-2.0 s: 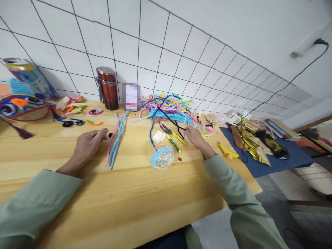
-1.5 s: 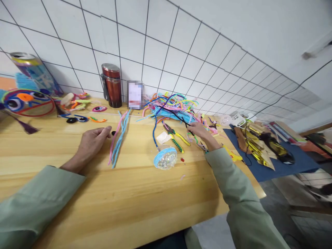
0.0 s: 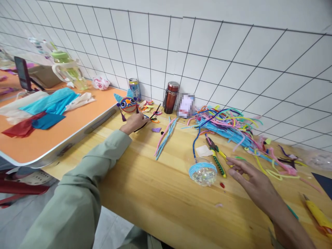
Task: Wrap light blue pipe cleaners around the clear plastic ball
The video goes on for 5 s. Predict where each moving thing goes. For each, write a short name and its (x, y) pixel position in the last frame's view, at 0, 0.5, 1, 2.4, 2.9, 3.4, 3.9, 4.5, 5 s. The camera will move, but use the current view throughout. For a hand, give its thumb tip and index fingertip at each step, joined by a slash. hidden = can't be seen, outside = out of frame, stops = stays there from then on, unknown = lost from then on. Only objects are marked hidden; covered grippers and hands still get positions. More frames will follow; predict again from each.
dark purple pipe cleaner: (215, 115) (215, 115) (215, 115) outside outside (273, 141) (224, 170) (236, 185) (253, 175)
mint green pipe cleaner: hidden hidden hidden (290, 95) (280, 98) (267, 102) (249, 108) stops
left hand: (151, 120)/(144, 122) (150, 121)/(143, 123) (169, 135)/(162, 143) unknown
right hand: (229, 169)/(224, 160) (239, 166)/(234, 160) (248, 135)/(243, 132) (305, 81)/(304, 83) (324, 87)/(319, 89) (265, 143)/(261, 154) (218, 170)/(216, 182) (220, 176)/(216, 185) (234, 165)/(225, 170)

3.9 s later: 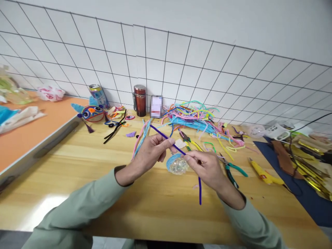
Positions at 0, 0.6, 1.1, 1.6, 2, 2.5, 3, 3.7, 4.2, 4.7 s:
dark purple pipe cleaner: (186, 155) (196, 164) (204, 153) (204, 152) (201, 156) (201, 156) (204, 157) (205, 154) (206, 155) (199, 154)
left hand: (179, 139)/(172, 149) (176, 144)/(170, 157) (182, 127)/(175, 138) (174, 122)/(175, 128) (187, 134)/(182, 141) (187, 137)/(182, 142) (169, 117)/(172, 128) (171, 118)/(166, 137) (170, 116)/(171, 132) (185, 133)/(176, 149)
right hand: (183, 156)/(185, 167) (186, 161)/(185, 170) (194, 149)/(191, 155) (194, 146)/(191, 154) (189, 148)/(188, 156) (189, 149)/(188, 157) (190, 149)/(188, 157) (194, 148)/(193, 156) (193, 147)/(193, 154) (190, 148)/(186, 155)

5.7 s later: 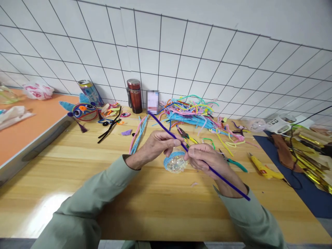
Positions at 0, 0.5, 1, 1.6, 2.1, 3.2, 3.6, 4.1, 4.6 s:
dark purple pipe cleaner: (196, 156) (196, 156) (198, 156) (191, 152) (180, 140) (178, 139) (171, 132) (172, 133) (167, 129)
left hand: (183, 142)/(183, 144) (183, 143)/(186, 135) (183, 142)/(184, 143) (180, 134)/(179, 137) (179, 135)/(180, 136) (173, 124)/(175, 128) (170, 124)/(172, 126) (162, 122)/(166, 121) (158, 119)/(163, 117)
right hand: (186, 151)/(185, 160) (186, 148)/(184, 158) (187, 148)/(188, 160) (185, 148)/(182, 157) (185, 148)/(193, 164) (184, 151)/(181, 162) (183, 150)/(183, 160) (184, 151)/(183, 160) (184, 149)/(182, 158)

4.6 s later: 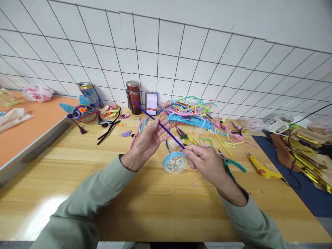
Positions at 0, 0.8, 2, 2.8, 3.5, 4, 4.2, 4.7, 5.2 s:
dark purple pipe cleaner: (166, 129) (160, 129) (112, 130) (112, 124) (111, 128) stops
yellow pipe cleaner: hidden hidden hidden hidden (190, 106) (190, 106) (193, 104) (206, 105) (226, 100)
left hand: (157, 120)/(162, 118) (152, 117)/(157, 117) (110, 118)/(109, 123) (114, 128)/(109, 132) (144, 145)/(141, 150) (141, 141)/(138, 147) stops
right hand: (183, 150)/(181, 158) (185, 150)/(181, 155) (205, 155)/(203, 157) (201, 152)/(199, 157) (223, 124)/(221, 127) (202, 107)/(202, 107) (205, 103)/(204, 106) (220, 103)/(221, 107) (248, 98)/(245, 103)

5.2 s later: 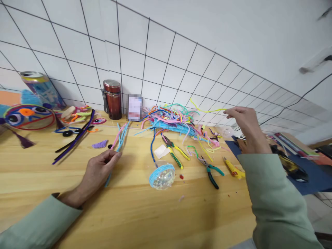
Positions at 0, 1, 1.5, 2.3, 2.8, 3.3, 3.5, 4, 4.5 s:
yellow pipe cleaner: (210, 111) (190, 187) (219, 208) (192, 169) (190, 183) (193, 177) (193, 178) (190, 174) (180, 158)
left hand: (121, 154)/(117, 160) (182, 169)/(174, 171) (189, 158)/(180, 164) (197, 168)/(181, 164) (182, 151)/(169, 157) (178, 144)/(165, 149) (173, 139)/(162, 145) (189, 155)/(176, 168) (162, 129)/(155, 143)
right hand: (226, 111)/(223, 115) (195, 174)/(195, 157) (188, 175)/(181, 183) (188, 169)/(185, 180) (183, 179)/(182, 195) (189, 174)/(183, 180) (189, 175)/(182, 180) (186, 172)/(181, 181) (187, 169)/(181, 175)

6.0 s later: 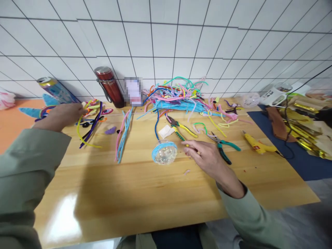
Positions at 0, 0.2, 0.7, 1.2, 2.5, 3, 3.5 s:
yellow pipe cleaner: (79, 126) (82, 125) (85, 116) stops
light blue pipe cleaner: hidden hidden hidden (190, 95) (210, 87) (229, 89) hidden
tangle of multicolored pipe cleaners: (176, 97) (176, 97) (177, 95) (180, 96) (184, 100) stops
left hand: (89, 93)/(79, 105) (92, 107)/(83, 112) (159, 97)/(157, 93) (171, 86)/(172, 85) (175, 105)/(170, 98) stops
right hand: (186, 146)/(180, 146) (189, 143)/(185, 141) (198, 102)/(195, 102) (198, 96)/(196, 97) (217, 86)/(220, 88) (247, 93)/(244, 87) unknown

